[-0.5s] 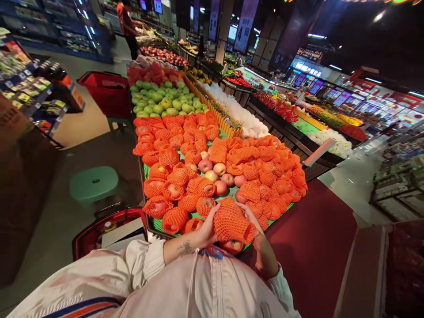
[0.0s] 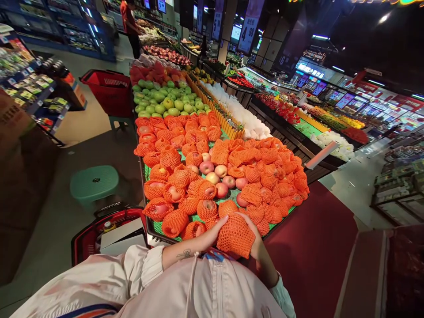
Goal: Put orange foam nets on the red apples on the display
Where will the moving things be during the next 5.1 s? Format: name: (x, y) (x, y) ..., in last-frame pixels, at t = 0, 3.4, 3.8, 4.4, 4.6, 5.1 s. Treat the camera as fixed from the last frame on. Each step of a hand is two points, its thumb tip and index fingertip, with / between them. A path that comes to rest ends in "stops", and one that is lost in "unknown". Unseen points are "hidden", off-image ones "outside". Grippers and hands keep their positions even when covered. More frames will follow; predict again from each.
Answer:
orange foam net: (236, 237) hidden hidden (272, 214) (264, 202) (255, 194)
red apple: hidden hidden hidden (271, 213) (264, 202) (255, 194)
red apple: (222, 190) (222, 190) (222, 190) (226, 190) (226, 179) (179, 160)

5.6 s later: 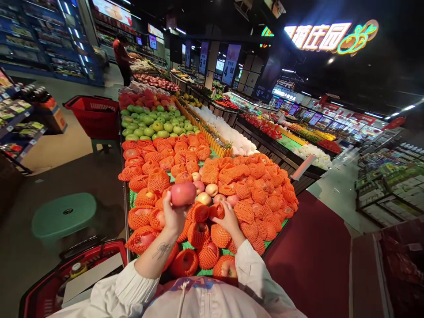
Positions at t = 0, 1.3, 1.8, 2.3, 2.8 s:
orange foam net: hidden (227, 241) (219, 255) (213, 227) (212, 224)
right hand: (215, 217)/(220, 201) (229, 240)/(232, 240) (229, 239)/(230, 240) (218, 224)/(219, 221) (216, 212)/(214, 217)

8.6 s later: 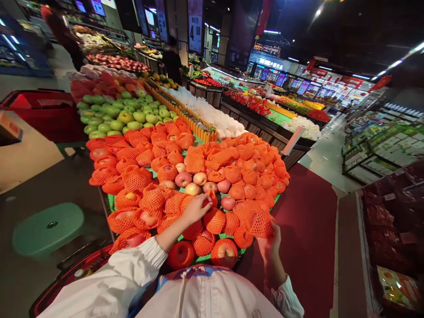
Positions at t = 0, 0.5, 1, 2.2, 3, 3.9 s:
red apple: (260, 223) (262, 222) (246, 213) (225, 203) stops
orange foam net: (260, 223) (262, 224) (246, 213) (225, 205) stops
red apple: (228, 202) (230, 202) (214, 187) (196, 191) (204, 211) (199, 211)
left hand: (213, 202)/(212, 203) (233, 205)/(231, 196) (217, 194)/(213, 178) (200, 198)/(199, 185) (205, 220)/(204, 201) (184, 195)/(192, 189)
right hand: (270, 224)/(265, 219) (275, 221)/(268, 218) (254, 213)/(254, 207) (225, 211)/(220, 200) (221, 201)/(219, 196) (221, 200)/(226, 202)

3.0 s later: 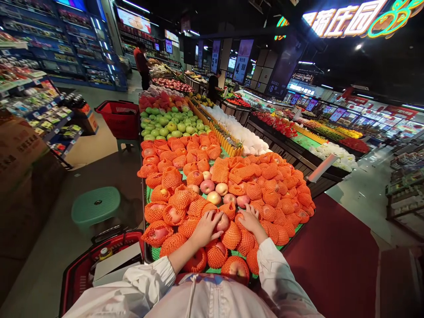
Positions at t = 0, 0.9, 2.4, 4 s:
orange foam net: hidden (234, 202) (227, 256) (223, 251)
left hand: (221, 231)/(223, 212) (213, 201)/(219, 197) (225, 238)/(224, 233) (228, 236)/(224, 235)
right hand: (239, 216)/(237, 210) (245, 214)/(249, 218) (241, 236)/(239, 229) (225, 232)/(225, 229)

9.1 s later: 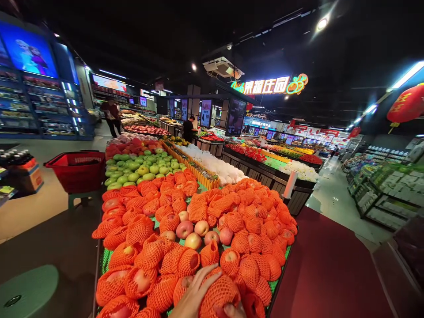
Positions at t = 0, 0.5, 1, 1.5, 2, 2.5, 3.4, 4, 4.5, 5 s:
red apple: (219, 300) (210, 299) (215, 296) (257, 266) (230, 238) (226, 241) (229, 228) (224, 221) (224, 221) hidden
orange foam net: (219, 299) (208, 298) (215, 296) (254, 266) (229, 238) (226, 245) (228, 226) (224, 221) (224, 221) hidden
red apple: (211, 238) (211, 238) (211, 238) (211, 238) (211, 238) (209, 236) (206, 254) (204, 271) (206, 270) (206, 267)
left hand: outside/(220, 275) (207, 317)/(208, 276) outside/(208, 269) (207, 317)/(212, 281) outside/(213, 292) (207, 243)/(213, 238) (198, 267)/(206, 243) (196, 287)/(205, 259) (199, 290)/(205, 257) (196, 293)/(205, 258)

